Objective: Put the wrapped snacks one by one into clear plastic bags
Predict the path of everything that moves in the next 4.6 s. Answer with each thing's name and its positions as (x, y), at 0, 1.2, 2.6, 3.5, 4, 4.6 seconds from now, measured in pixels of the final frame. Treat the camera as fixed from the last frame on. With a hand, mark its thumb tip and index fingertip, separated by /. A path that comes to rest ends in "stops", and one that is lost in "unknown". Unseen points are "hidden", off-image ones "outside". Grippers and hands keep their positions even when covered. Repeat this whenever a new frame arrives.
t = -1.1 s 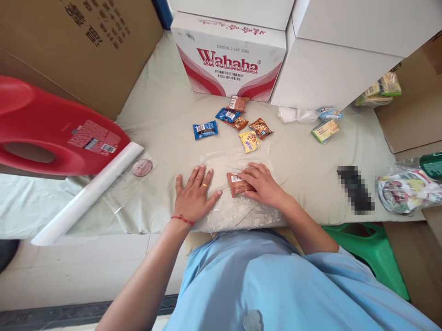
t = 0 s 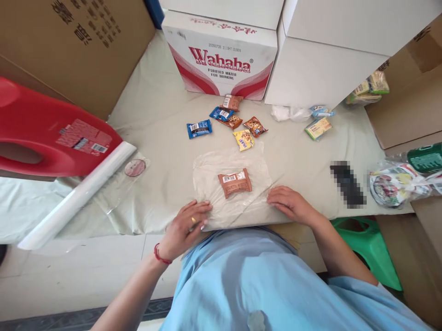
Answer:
brown wrapped snack: (235, 183) (235, 178) (228, 182) (230, 179) (223, 176) (228, 172)
clear plastic sheet: (231, 188) (224, 168) (230, 182) (239, 179) (222, 176) (228, 172)
left hand: (203, 221)/(209, 221) (236, 188)/(241, 177) (209, 182)/(204, 180) (240, 197)/(243, 180) (234, 205)/(240, 188) (217, 205)/(222, 200)
right hand: (272, 205)/(266, 206) (232, 149)/(231, 148) (234, 191)/(218, 187) (261, 178)/(263, 173) (223, 169)/(223, 169) (235, 177)/(231, 169)

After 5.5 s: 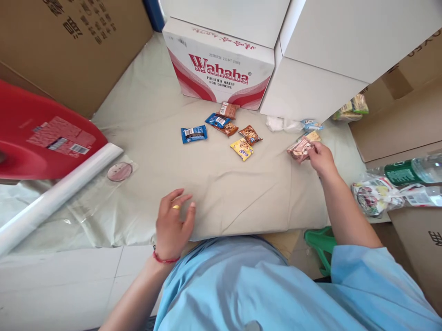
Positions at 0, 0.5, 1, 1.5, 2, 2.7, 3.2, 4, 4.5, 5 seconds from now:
clear plastic sheet: (293, 125) (290, 124) (240, 171) (218, 196) (223, 189) (217, 177) (228, 170) (230, 181) (205, 190) (230, 191)
left hand: (192, 204)/(192, 197) (185, 206)/(186, 202) (190, 200)/(198, 199) (206, 188)/(201, 194) (202, 192)/(201, 197) (178, 189)/(179, 177) (216, 181)/(211, 189) (229, 201)/(221, 196) (171, 205)/(154, 198) (196, 195)/(202, 185)
right hand: (306, 145)/(303, 143) (297, 131)/(297, 116) (260, 180)/(253, 182) (252, 196)/(245, 200) (241, 182)/(242, 182) (246, 186)/(246, 187) (247, 193)/(246, 193) (240, 177)/(244, 165) (237, 176)/(238, 177) (263, 182)/(264, 184)

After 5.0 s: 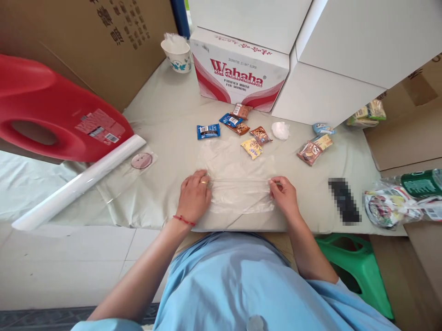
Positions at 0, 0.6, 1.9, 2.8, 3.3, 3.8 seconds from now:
brown wrapped snack: (242, 110) (242, 110) (241, 116) (230, 183) (237, 183) (237, 183)
clear plastic sheet: (239, 186) (235, 185) (229, 183) (229, 183) (233, 189) (231, 179)
left hand: (206, 188)/(212, 180) (214, 200)/(213, 182) (213, 202)/(214, 185) (211, 202)/(211, 183) (198, 229)/(203, 221) (194, 167)/(193, 166)
right hand: (271, 181)/(271, 184) (262, 167)/(259, 167) (247, 119)/(248, 119) (232, 192)/(223, 179) (265, 219)/(260, 217) (264, 172)/(259, 171)

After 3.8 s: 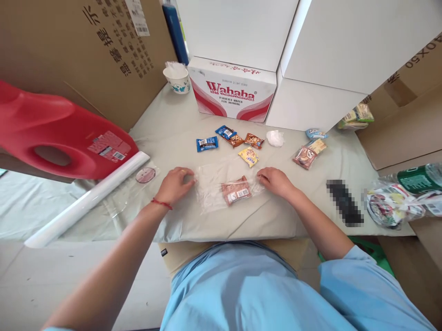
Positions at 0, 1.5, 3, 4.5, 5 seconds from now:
brown wrapped snack: (236, 190) (229, 194) (226, 189) (287, 138) (288, 138)
clear plastic sheet: (229, 187) (225, 196) (226, 188) (287, 138) (288, 138)
left hand: (194, 178)/(192, 177) (181, 200)/(190, 201) (237, 210)/(242, 208) (188, 211)/(195, 204) (179, 100)/(176, 94)
right hand: (261, 178)/(256, 177) (237, 203)/(221, 201) (225, 185)/(223, 188) (296, 132)/(294, 133) (273, 200)/(266, 188)

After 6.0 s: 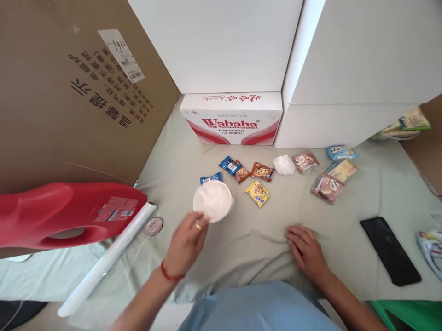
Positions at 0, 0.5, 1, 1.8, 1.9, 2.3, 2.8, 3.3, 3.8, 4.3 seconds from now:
white patterned paper cup: (213, 201) (253, 242) (253, 248) (242, 254) (252, 255) (364, 242) outside (439, 108) stops
crumpled wad of clear plastic: (212, 199) (250, 236) (246, 242) (292, 153) stops
left hand: (204, 221)/(210, 219) (238, 260)/(252, 252) (235, 257)/(238, 241) (235, 275)/(245, 271) (240, 273)/(251, 272) (259, 267)/(270, 257) (224, 268)/(226, 260) (219, 264)/(222, 256) (219, 265)/(222, 257) (218, 266)/(222, 260)
right hand: (293, 243)/(284, 235) (251, 241)/(243, 233) (250, 249)/(246, 247) (301, 165)/(307, 145) (298, 221)/(291, 197) (383, 257)/(373, 251) outside (387, 181)/(391, 183) (318, 177)/(316, 178) (302, 159)/(301, 158)

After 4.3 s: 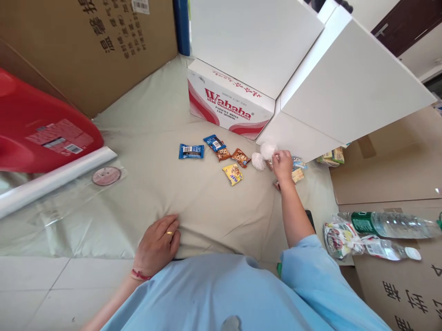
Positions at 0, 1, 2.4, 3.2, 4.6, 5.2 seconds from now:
clear plastic sheet: hidden (195, 219) (230, 213) (229, 204) (199, 212) (204, 209)
crumpled clear plastic piece: hidden (257, 181) (252, 171) stops
left hand: (176, 229)/(182, 223) (204, 209)/(202, 209) (227, 204)/(220, 209) (227, 212)/(219, 213) (164, 204)/(153, 207) (188, 220)/(181, 224)
right hand: (274, 156)/(273, 155) (265, 192)/(266, 194) (243, 214)/(242, 207) (240, 205)/(240, 206) (237, 210)/(236, 206) (250, 203)/(251, 204)

